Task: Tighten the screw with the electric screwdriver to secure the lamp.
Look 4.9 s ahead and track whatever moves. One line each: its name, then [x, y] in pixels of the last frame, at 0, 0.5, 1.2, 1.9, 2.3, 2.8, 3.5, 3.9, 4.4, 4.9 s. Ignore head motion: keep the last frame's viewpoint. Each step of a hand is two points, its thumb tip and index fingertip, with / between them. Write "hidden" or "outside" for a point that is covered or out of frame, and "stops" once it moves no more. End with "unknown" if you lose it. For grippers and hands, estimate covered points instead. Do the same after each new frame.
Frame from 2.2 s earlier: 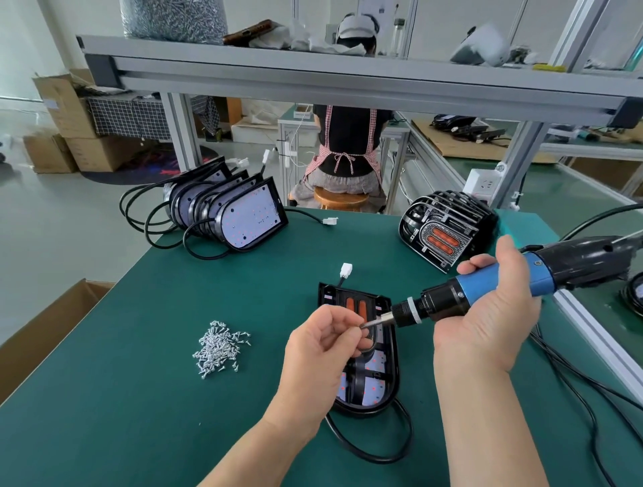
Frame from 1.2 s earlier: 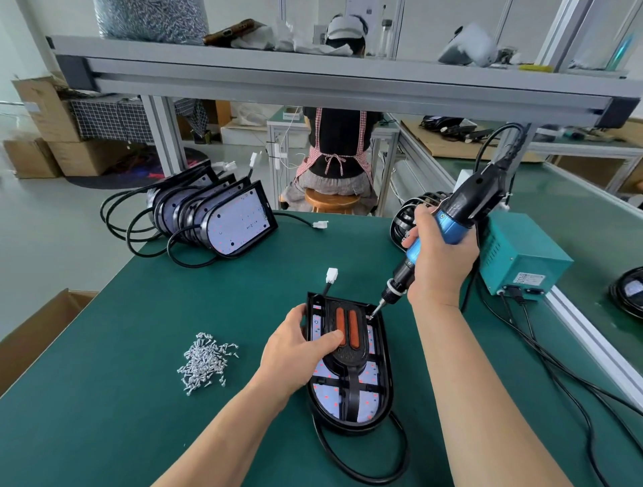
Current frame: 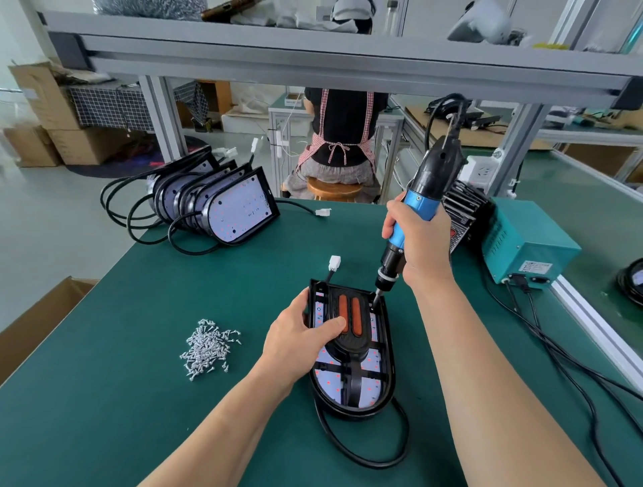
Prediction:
blue and black electric screwdriver: [418, 208] [442, 218] [444, 218] [492, 256] [479, 282] [460, 296] [453, 336] [427, 344] [457, 323] [473, 317]
black lamp with orange strips and cable: [352, 347] [353, 350] [354, 352] [352, 353] [351, 373] stops
small silver screw: hidden hidden hidden hidden hidden hidden hidden hidden [323, 338] [338, 351]
left hand: [343, 322]/[336, 296] [345, 321]/[340, 298] [346, 322]/[342, 298] [346, 317]/[335, 290] [339, 284]/[337, 341] [351, 320]/[342, 349] [240, 329]/[250, 324] [239, 322]/[242, 325] [324, 335]/[323, 340] [336, 361]/[338, 349]
right hand: [388, 206]/[399, 209] [409, 215]/[420, 202] [414, 213]/[427, 211] [488, 217]/[497, 231] [480, 236]/[482, 251] [455, 252]/[459, 269] [465, 292]/[467, 312] [437, 301]/[436, 320] [477, 283]/[468, 297] [493, 278]/[486, 295]

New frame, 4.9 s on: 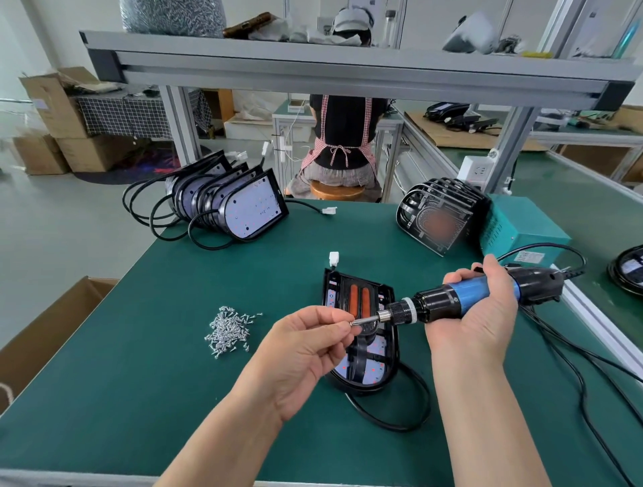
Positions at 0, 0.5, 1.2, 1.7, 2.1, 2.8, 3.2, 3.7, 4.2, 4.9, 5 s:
blue and black electric screwdriver: [470, 294] [472, 294] [484, 288] [475, 262] [460, 261] [438, 250] [445, 253] [508, 262] [459, 312] [464, 318] [463, 319]
small silver screw: [352, 323] [357, 325] [361, 324] [388, 345] [385, 349] hidden hidden hidden hidden hidden hidden
left hand: [350, 332]/[351, 322] [350, 329]/[359, 323] [328, 323]/[312, 283] [357, 316]/[327, 306] [357, 315]/[322, 302] [354, 314]/[318, 297] [352, 312]/[315, 296] [355, 311]/[321, 298] [259, 298]/[268, 297] [256, 299]/[260, 302] [259, 295]/[263, 301]
right hand: [487, 259]/[481, 274] [483, 252]/[478, 267] [489, 245]/[490, 259] [453, 231]/[463, 245] [436, 234]/[447, 246] [403, 245]/[415, 249] [408, 247]/[418, 243] [496, 221]/[503, 235] [462, 275]/[460, 286] [466, 283]/[463, 293] [467, 283]/[463, 293]

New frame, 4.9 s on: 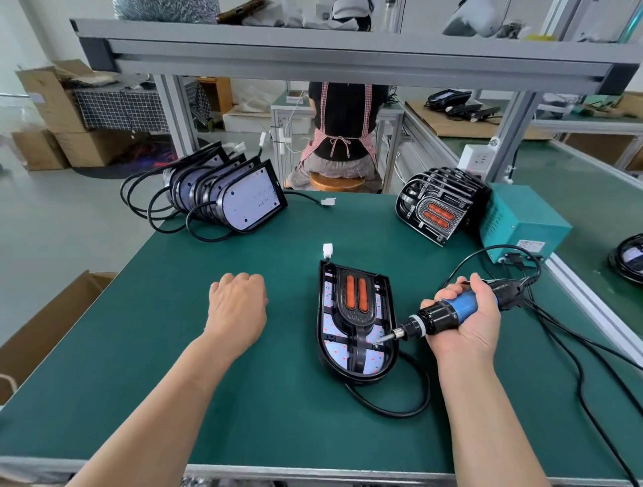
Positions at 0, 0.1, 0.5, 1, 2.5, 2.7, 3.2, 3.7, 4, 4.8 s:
blue and black electric screwdriver: [462, 307] [461, 308] [464, 305] [469, 298] [457, 299] [457, 300] [457, 284] [414, 245] [401, 234] [387, 229]
small silver screw: hidden hidden [326, 307] [361, 319] [360, 320] [357, 323] [347, 334] [334, 335] hidden hidden
left hand: [255, 290]/[259, 294] [258, 286]/[261, 292] [320, 312]/[320, 298] [355, 326]/[358, 313] [350, 320]/[359, 319] [353, 326]/[363, 317] [337, 285]/[321, 299] [341, 293]/[322, 314] [341, 294]/[315, 311] [339, 291]/[303, 308]
right hand: [465, 272]/[462, 282] [465, 272]/[462, 282] [469, 268]/[466, 280] [474, 259]/[475, 275] [458, 263]/[465, 277] [457, 265]/[465, 278] [451, 249]/[458, 261] [393, 216]/[403, 226] [374, 213]/[381, 219] [353, 226]/[362, 223]

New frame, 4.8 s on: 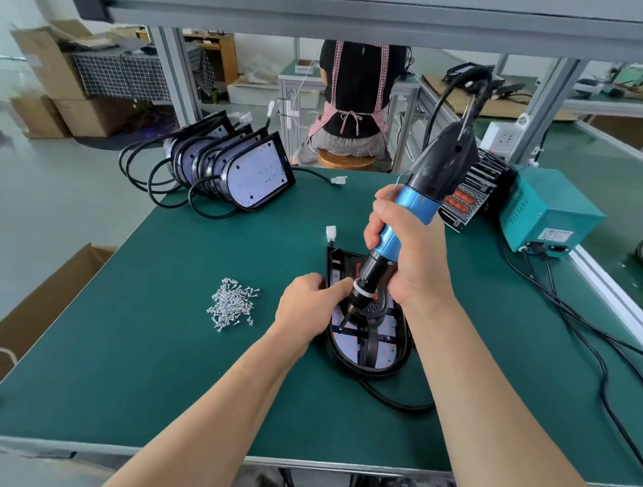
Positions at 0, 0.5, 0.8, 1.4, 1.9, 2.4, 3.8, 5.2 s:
blue and black electric screwdriver: [410, 213] [456, 210] [468, 257] [464, 274] [463, 276] [463, 277] [476, 266] [479, 271]
small silver screw: hidden hidden hidden hidden hidden hidden [338, 306] [355, 305]
left hand: [350, 277]/[311, 293] [351, 277]/[313, 293] [317, 263]/[314, 292] [254, 281]/[256, 281] [251, 266]/[253, 269] [281, 281]/[273, 279] [333, 315]/[335, 303] [349, 312]/[364, 294]
right hand: [372, 207]/[382, 205] [420, 181]/[435, 183] [461, 216]/[467, 227] [461, 233]/[466, 245] [462, 236]/[466, 248] [461, 236]/[463, 248] [474, 225]/[478, 238] [479, 233]/[484, 247]

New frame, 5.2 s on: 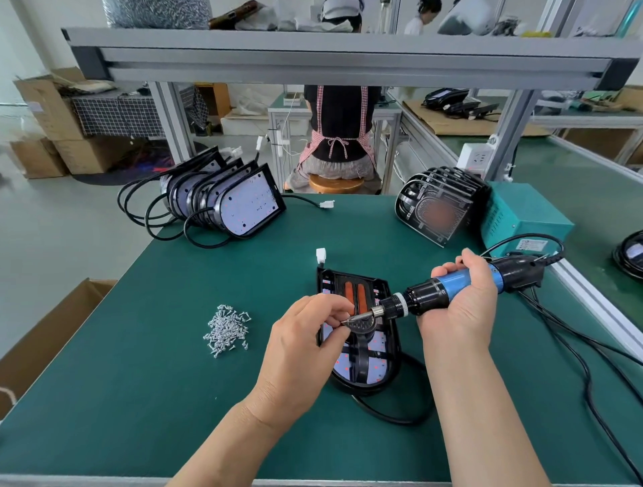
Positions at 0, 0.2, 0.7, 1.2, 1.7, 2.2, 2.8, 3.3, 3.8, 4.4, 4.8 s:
blue and black electric screwdriver: [457, 283] [457, 285] [457, 278] [436, 218] [402, 193] [376, 187] [365, 188] [366, 192] [376, 190] [469, 222] [436, 271]
small silver screw: [343, 322] [349, 322] [345, 315] [337, 279] [330, 278] hidden hidden hidden hidden hidden hidden
left hand: [338, 329]/[350, 311] [339, 324]/[351, 312] [354, 325]/[350, 296] [353, 299]/[321, 282] [351, 301]/[329, 282] [350, 301]/[336, 280] [350, 303]/[341, 284] [350, 301]/[339, 282] [349, 302]/[339, 283] [348, 301]/[338, 281] [343, 300]/[337, 283]
right hand: [454, 247]/[460, 260] [452, 250]/[457, 262] [451, 244]/[458, 255] [423, 191]/[430, 198] [379, 176]/[389, 183] [347, 173]/[357, 176] [336, 183]/[350, 189] [333, 183]/[340, 176] [348, 177]/[358, 181] [459, 180]/[460, 199] [409, 263]/[428, 266]

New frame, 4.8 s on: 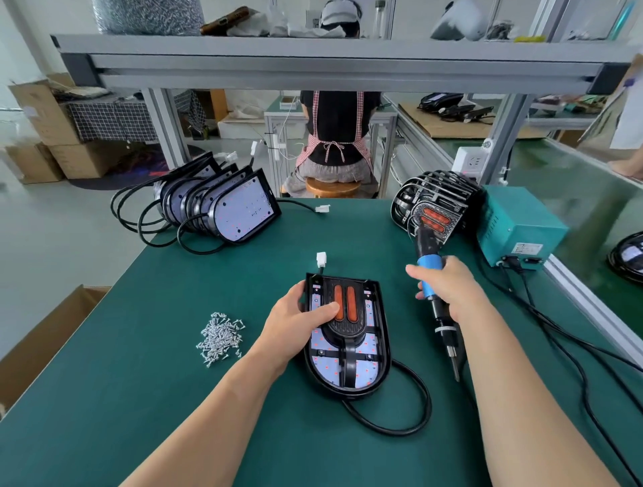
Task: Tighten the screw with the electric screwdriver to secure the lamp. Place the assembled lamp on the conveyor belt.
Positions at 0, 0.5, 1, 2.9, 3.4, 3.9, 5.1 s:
blue and black electric screwdriver: [432, 276] [410, 277] [412, 285] stops
black lamp with orange strips and cable: [346, 334] [345, 333] [333, 325] outside outside outside hidden
left hand: [337, 307]/[331, 289] [336, 304]/[333, 287] [321, 298]/[317, 282] unknown
right hand: [404, 268]/[424, 271] [405, 276]/[419, 255] [351, 308]/[371, 316] outside outside outside [302, 275]/[323, 249]

